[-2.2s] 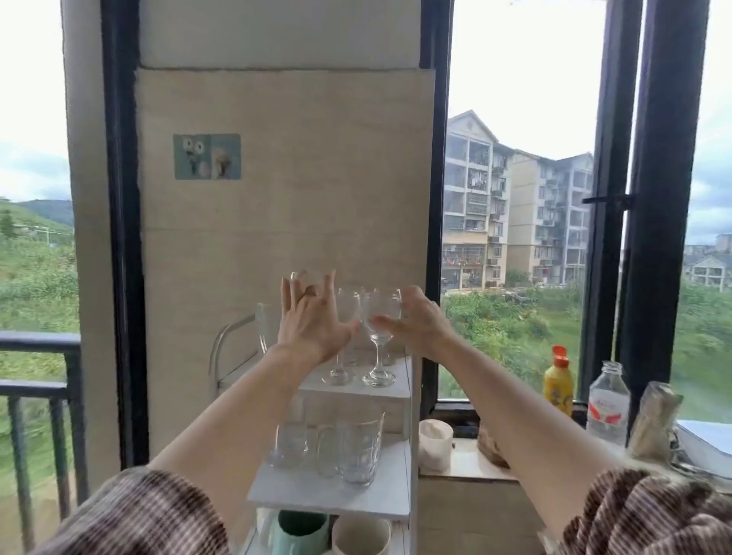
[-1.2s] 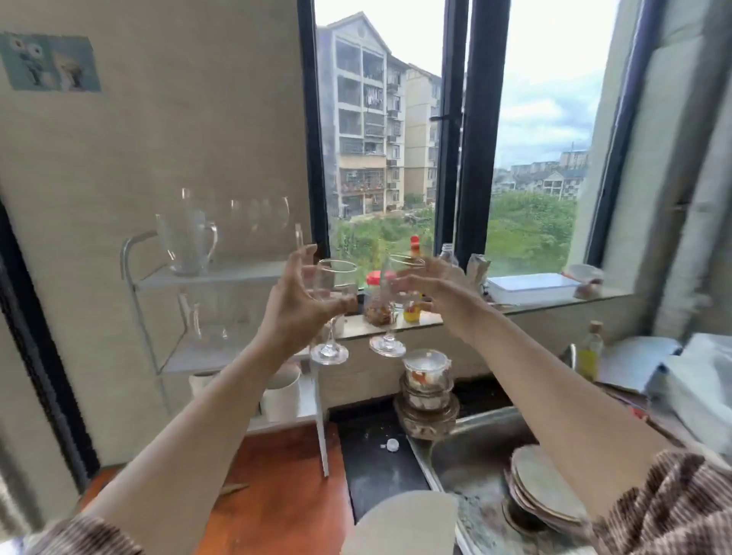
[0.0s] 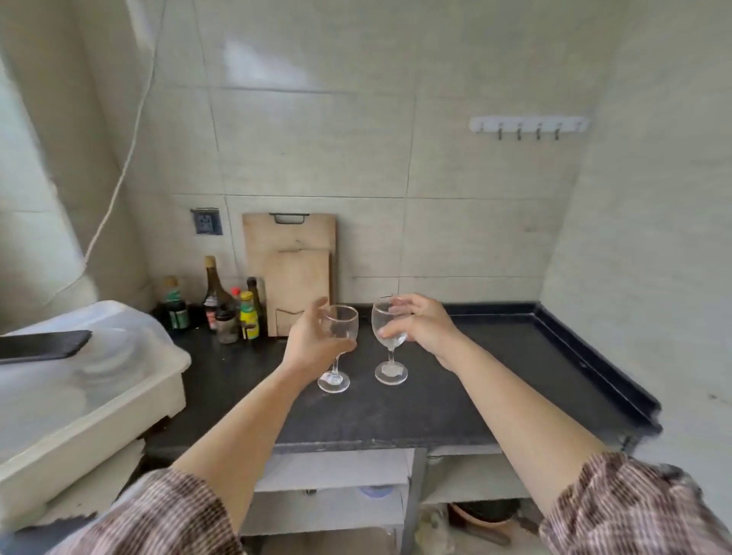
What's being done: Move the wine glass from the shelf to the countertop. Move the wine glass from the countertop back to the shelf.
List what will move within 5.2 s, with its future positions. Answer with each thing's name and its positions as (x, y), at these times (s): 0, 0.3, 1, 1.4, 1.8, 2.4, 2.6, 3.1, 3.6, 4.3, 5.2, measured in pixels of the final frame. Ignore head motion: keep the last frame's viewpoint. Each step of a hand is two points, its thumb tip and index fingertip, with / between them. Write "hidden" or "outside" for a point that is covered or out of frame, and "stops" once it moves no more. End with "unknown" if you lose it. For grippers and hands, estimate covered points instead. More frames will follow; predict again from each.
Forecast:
small wine glass: (336, 343) (378, 317) (402, 316) (397, 310) stops
small wine glass: (390, 336) (420, 315) (426, 313) (416, 309) stops
left hand: (355, 343)/(329, 299) (389, 315)/(374, 283) (409, 313)/(396, 293) (404, 308)/(392, 290) (403, 307)/(391, 289) (284, 281)/(267, 268) (206, 323)/(176, 308) unknown
right hand: (378, 336)/(386, 304) (411, 310)/(421, 292) (422, 312)/(425, 300) (414, 308)/(416, 296) (412, 303)/(416, 293) (307, 266)/(305, 260) (242, 300)/(240, 291) outside unknown

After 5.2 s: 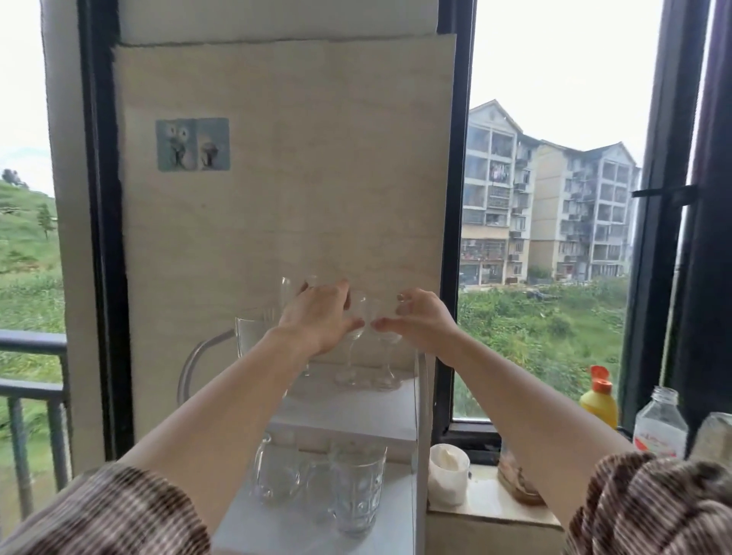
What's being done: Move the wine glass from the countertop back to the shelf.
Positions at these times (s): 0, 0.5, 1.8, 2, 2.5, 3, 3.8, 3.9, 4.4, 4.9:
small wine glass: (351, 334) (424, 261) hidden hidden hidden hidden hidden hidden hidden hidden
small wine glass: (388, 336) (485, 274) hidden hidden hidden hidden hidden hidden hidden hidden
left hand: (365, 313)/(346, 303) (442, 253)/(419, 238) unknown
right hand: (370, 322)/(396, 296) (476, 257)/(510, 231) unknown

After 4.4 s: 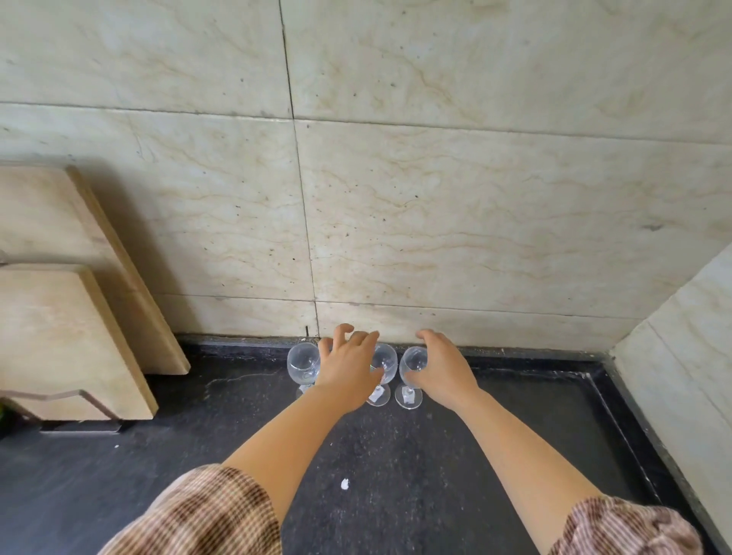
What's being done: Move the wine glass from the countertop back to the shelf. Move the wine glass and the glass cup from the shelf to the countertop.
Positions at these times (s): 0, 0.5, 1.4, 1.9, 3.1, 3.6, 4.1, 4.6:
left hand: (380, 361)/(375, 325) (79, 354)/(90, 304) unknown
right hand: (404, 371)/(416, 332) (158, 336)/(186, 287) unknown

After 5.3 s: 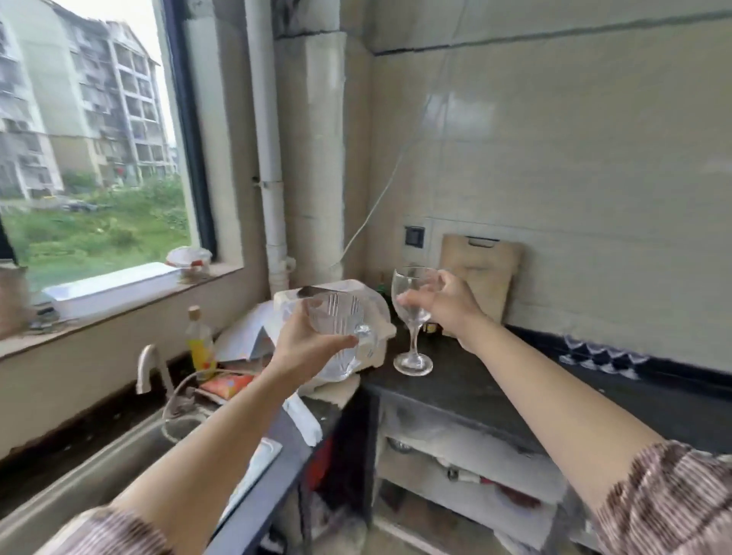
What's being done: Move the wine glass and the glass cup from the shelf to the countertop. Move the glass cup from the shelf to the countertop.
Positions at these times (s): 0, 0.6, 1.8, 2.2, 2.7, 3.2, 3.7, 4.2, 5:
larger wine glass: (414, 316) (584, 333) (667, 348) (665, 345) (665, 343) (666, 343) (667, 336) hidden hidden
ribbed glass cup with handle: (333, 336) (530, 334) (574, 366) (565, 367) (567, 363) (563, 367) (564, 368) (564, 368) hidden
left hand: (358, 338)/(327, 304) (546, 334)/(528, 306) (593, 364)/(581, 345) (578, 363)/(577, 345) (595, 352)/(563, 345) (586, 362)/(563, 349) (545, 336)/(525, 331) (406, 360)/(386, 355) outside
right hand: (395, 295)/(418, 277) (575, 324)/(593, 316) (655, 355)/(670, 350) (653, 352)/(670, 349) (653, 352)/(671, 348) (652, 356)/(673, 359) (582, 337)/(584, 338) (430, 344)/(423, 335) outside

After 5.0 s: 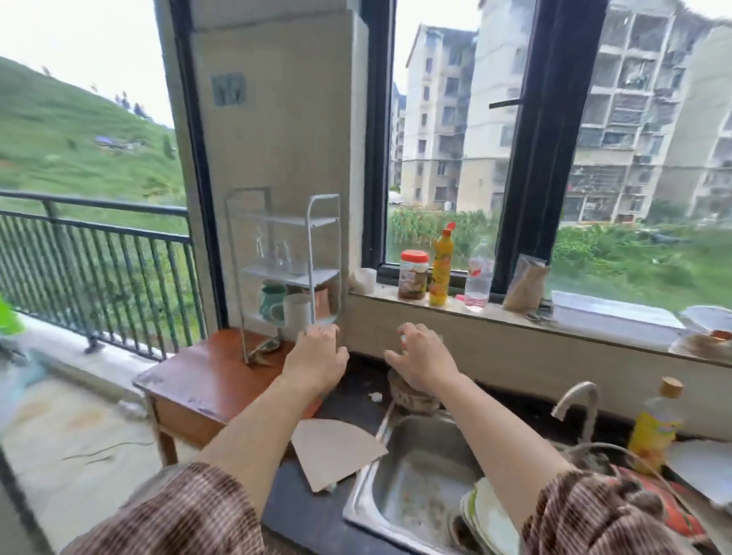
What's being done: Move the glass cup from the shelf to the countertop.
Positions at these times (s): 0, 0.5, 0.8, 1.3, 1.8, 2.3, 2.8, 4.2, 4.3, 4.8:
smooth tall glass cup: (265, 247) (265, 247) (265, 247) (265, 247) (251, 250) (293, 290) (550, 493) hidden hidden hidden
faceted glass cup with handle: (294, 254) (294, 254) (294, 254) (294, 254) (283, 261) (335, 307) outside hidden hidden hidden
left hand: (342, 347)/(334, 334) (256, 293)/(252, 288) (245, 259)/(247, 258) (260, 238)/(266, 245) (250, 239)/(253, 248) (291, 274)/(290, 288) (564, 464)/(568, 489) unknown
right hand: (386, 349)/(400, 331) (286, 300)/(298, 288) (266, 263)/(279, 256) (268, 249)/(269, 253) (283, 253)/(276, 263) (340, 305)/(334, 316) outside unknown

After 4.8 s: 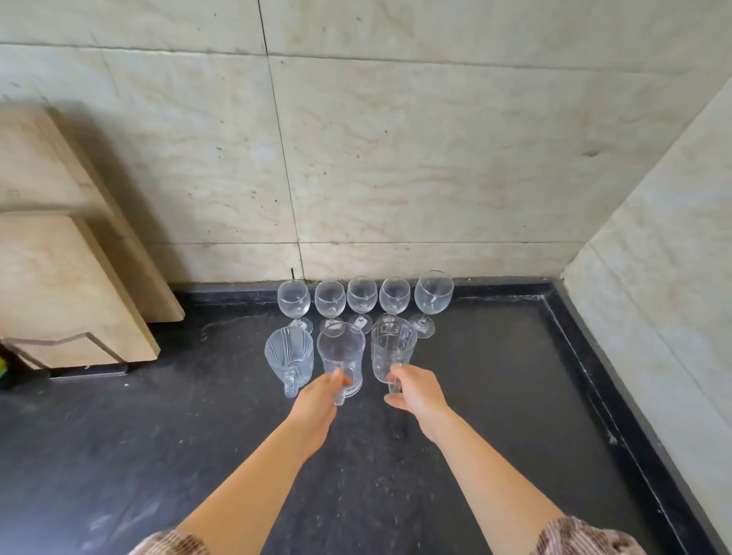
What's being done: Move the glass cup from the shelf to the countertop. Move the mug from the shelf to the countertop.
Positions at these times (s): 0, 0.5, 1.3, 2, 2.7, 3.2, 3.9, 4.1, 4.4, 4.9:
smooth tall glass cup: (342, 357) (344, 348) (326, 379) hidden hidden hidden hidden hidden hidden hidden
faceted glass cup with handle: (392, 350) (391, 344) (374, 383) hidden hidden hidden hidden hidden hidden hidden
left hand: (341, 372)/(355, 385) (347, 369)/(360, 381) (163, 449)/(177, 434) unknown
right hand: (392, 371)/(386, 378) (396, 371)/(389, 379) (240, 411)/(264, 383) unknown

